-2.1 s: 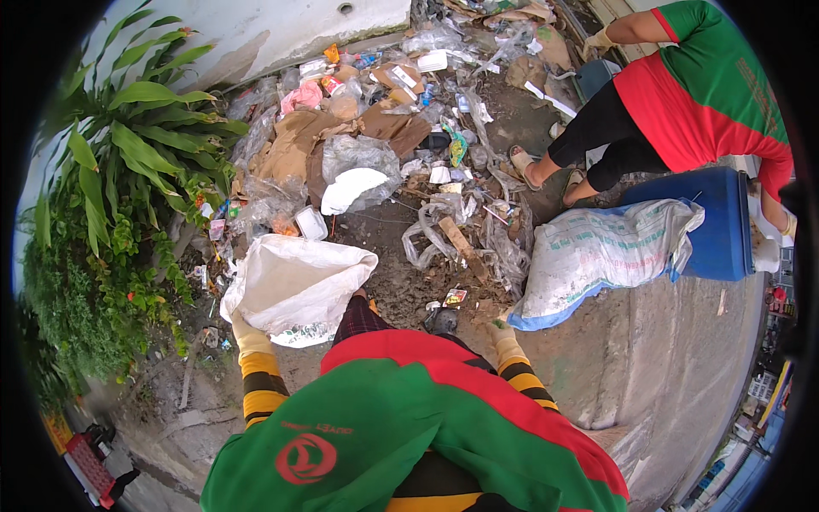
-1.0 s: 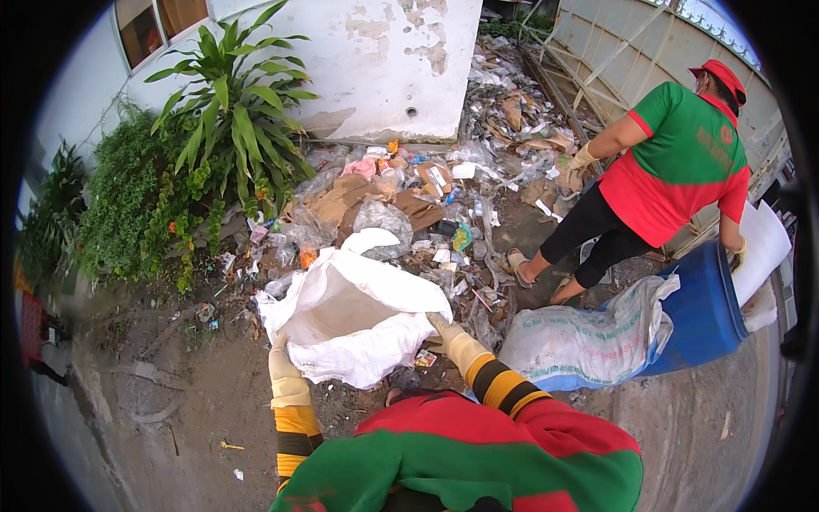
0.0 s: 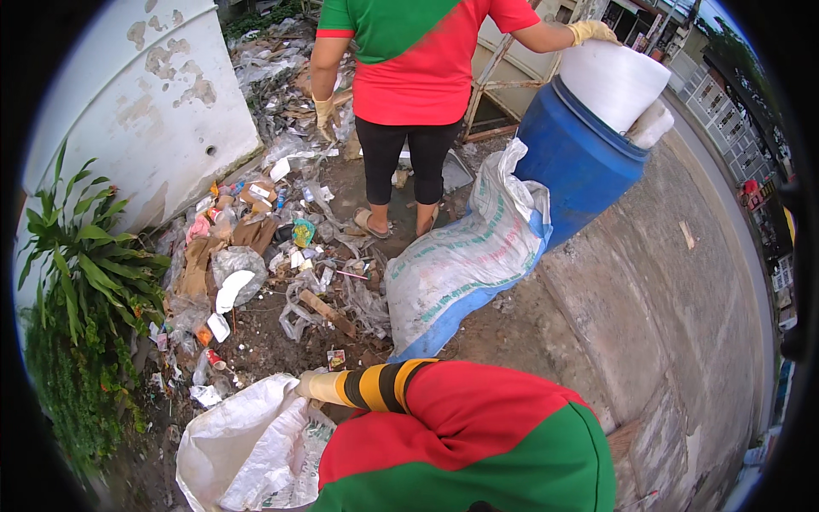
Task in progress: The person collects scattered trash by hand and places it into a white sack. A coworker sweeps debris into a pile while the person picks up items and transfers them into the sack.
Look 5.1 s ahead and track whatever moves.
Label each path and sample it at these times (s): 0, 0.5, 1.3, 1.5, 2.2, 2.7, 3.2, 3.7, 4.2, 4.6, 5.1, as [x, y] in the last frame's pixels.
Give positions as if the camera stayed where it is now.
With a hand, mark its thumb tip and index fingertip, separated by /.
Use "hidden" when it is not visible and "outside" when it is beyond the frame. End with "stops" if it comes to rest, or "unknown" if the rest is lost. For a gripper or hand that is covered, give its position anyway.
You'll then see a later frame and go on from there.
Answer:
white woven sack with red and green print: [253, 448] [267, 420] [260, 464] [287, 452] [286, 438] [286, 440] [271, 447] [277, 449] [258, 458] [255, 465] [255, 452]
right hand: [294, 396]/[302, 395] [283, 391]/[288, 389] [311, 400]/[317, 406] [323, 390]/[328, 398] [314, 381]/[317, 384] [320, 367]/[319, 370] [310, 383]/[309, 390] [297, 388]/[296, 379] [261, 379]/[252, 375] [258, 386]/[261, 378] [239, 364]/[236, 379]

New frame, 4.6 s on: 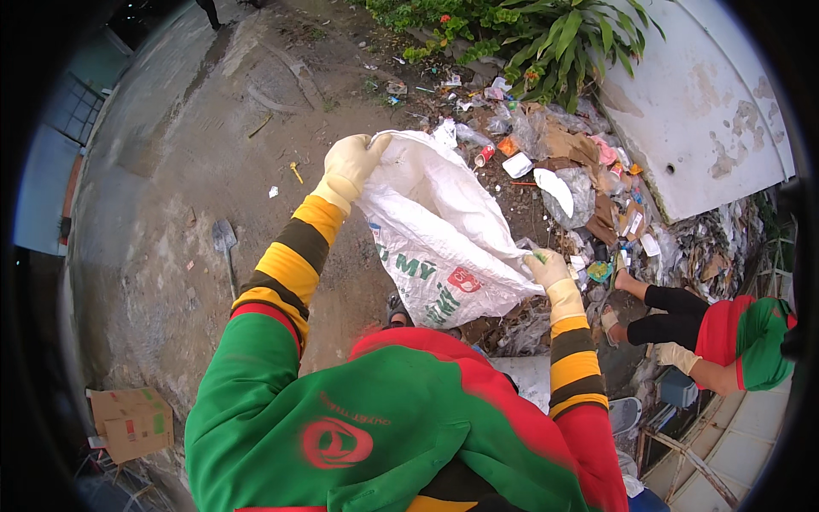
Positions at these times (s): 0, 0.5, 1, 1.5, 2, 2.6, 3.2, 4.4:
white woven sack with red and green print: [439, 233] [462, 244] [508, 242] [515, 252] [507, 260] [524, 275] [530, 285] [361, 237]
left hand: [386, 144]/[371, 149] [385, 150]/[398, 165] [425, 178]/[389, 192] [511, 235]/[484, 216] [471, 236]/[475, 237] [483, 263]/[499, 258] [496, 277]/[506, 272] [250, 272]/[252, 249]
right hand: [526, 258]/[529, 259] [573, 264]/[553, 251] [547, 257]/[536, 247] [495, 290]/[494, 281] [531, 315]/[523, 308] [505, 327]/[497, 328] [523, 341]/[516, 339] [470, 351]/[468, 349]

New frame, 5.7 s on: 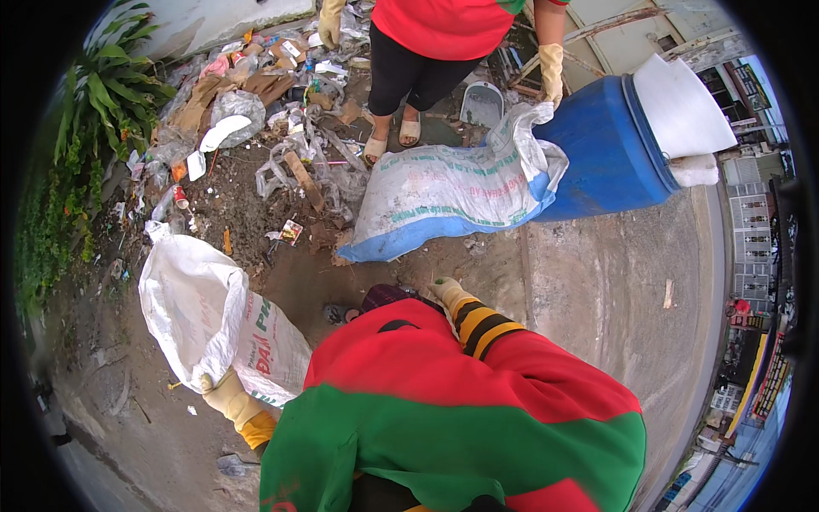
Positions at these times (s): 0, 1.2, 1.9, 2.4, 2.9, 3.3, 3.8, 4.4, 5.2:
white woven sack with red and green print: [220, 320] [328, 279] [332, 323] [371, 356] [447, 402] [528, 391] [561, 392] [584, 405] [598, 383]
left hand: [205, 376]/[199, 359] [293, 344]/[286, 327] [319, 394]/[306, 384] [375, 401]/[349, 403] [463, 445]/[445, 453] [539, 414]/[525, 415] [576, 428]/[567, 427] [605, 409]/[596, 413] [613, 391]/[606, 394]
right hand: [427, 285]/[434, 283] [494, 289]/[492, 289] [546, 214]/[541, 217] [546, 311]/[546, 310] [581, 322]/[581, 324] [616, 252]/[613, 251] [607, 257]/[607, 255] [612, 261]/[607, 251] [608, 219]/[609, 215]

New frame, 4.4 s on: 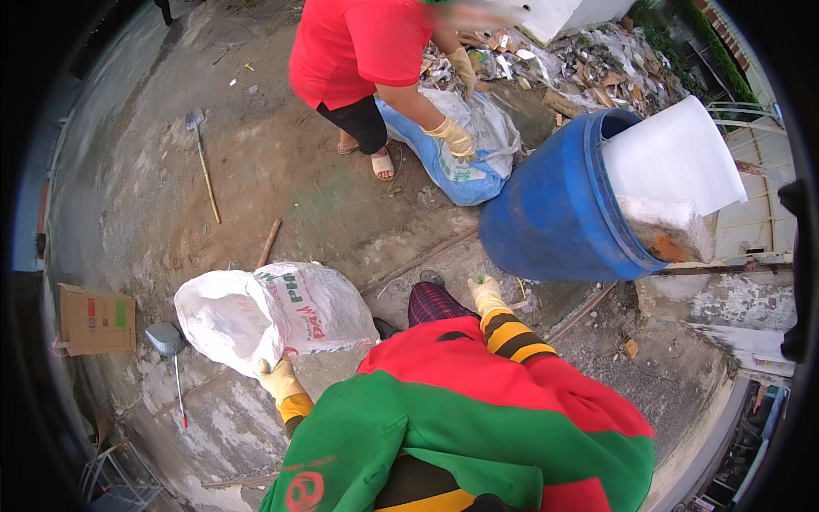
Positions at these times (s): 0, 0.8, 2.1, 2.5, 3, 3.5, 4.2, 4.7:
white woven sack with red and green print: [271, 315] [295, 274] [294, 347] [295, 367] [295, 374] stops
left hand: [268, 358]/[263, 353] [286, 310]/[282, 305] [315, 407]/[308, 400] [321, 420]/[314, 415] [325, 426]/[317, 420] stops
right hand: [472, 279]/[482, 277] [525, 290]/[532, 295] [489, 252]/[493, 251] [461, 243]/[464, 239] [461, 252]/[464, 250] [456, 252]/[459, 249] [451, 250]/[453, 246] [449, 250]/[451, 245]

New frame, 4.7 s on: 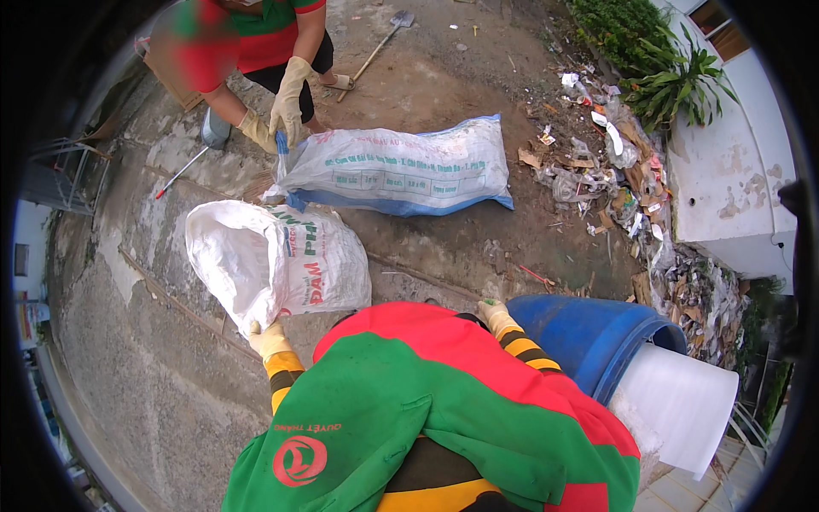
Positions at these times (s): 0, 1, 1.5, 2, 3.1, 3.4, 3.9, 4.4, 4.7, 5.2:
white woven sack with red and green print: [276, 261] [226, 205] [340, 201] [509, 192] [505, 182] [510, 153] [564, 183] [607, 220] [625, 212] [607, 211]
left hand: [253, 321]/[253, 311] [205, 255]/[202, 250] [279, 244]/[280, 231] [466, 239]/[475, 219] [425, 153]/[416, 156] [469, 136]/[460, 105] [518, 145]/[524, 152] [591, 179]/[590, 182] [601, 195]/[600, 197] [580, 157]/[580, 157]
right hand: [476, 302]/[480, 301] [497, 316]/[500, 314] [489, 348]/[489, 351] [546, 280]/[532, 274] [486, 213]/[481, 217] [491, 169]/[488, 190] [607, 235]/[586, 225] [617, 263]/[613, 283] [644, 243]/[667, 250] [651, 241]/[646, 240]

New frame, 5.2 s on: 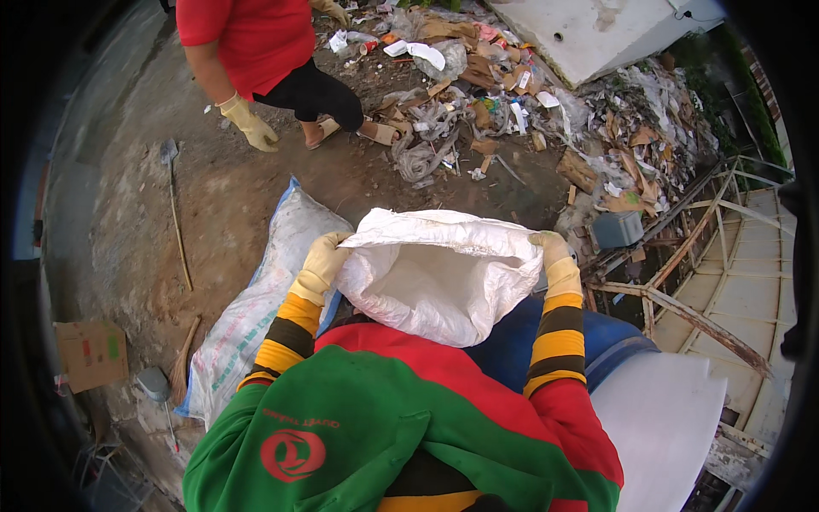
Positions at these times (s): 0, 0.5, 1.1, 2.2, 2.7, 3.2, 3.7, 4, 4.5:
white woven sack with red and green print: [438, 274] [432, 263] [437, 225] [425, 237] [424, 249] [430, 254] [432, 258] stops
left hand: [352, 249]/[356, 239] [368, 242]/[320, 237] [398, 243]/[399, 249] [387, 238]/[397, 234] [369, 240]/[380, 238] [377, 243]/[384, 242] [381, 244]/[388, 243] stops
right hand: [531, 235]/[525, 234] [510, 261]/[503, 246] [534, 258]/[512, 239] [466, 296]/[496, 287] [483, 302]/[485, 306] [487, 309]/[489, 313] [489, 314]/[493, 318] stops

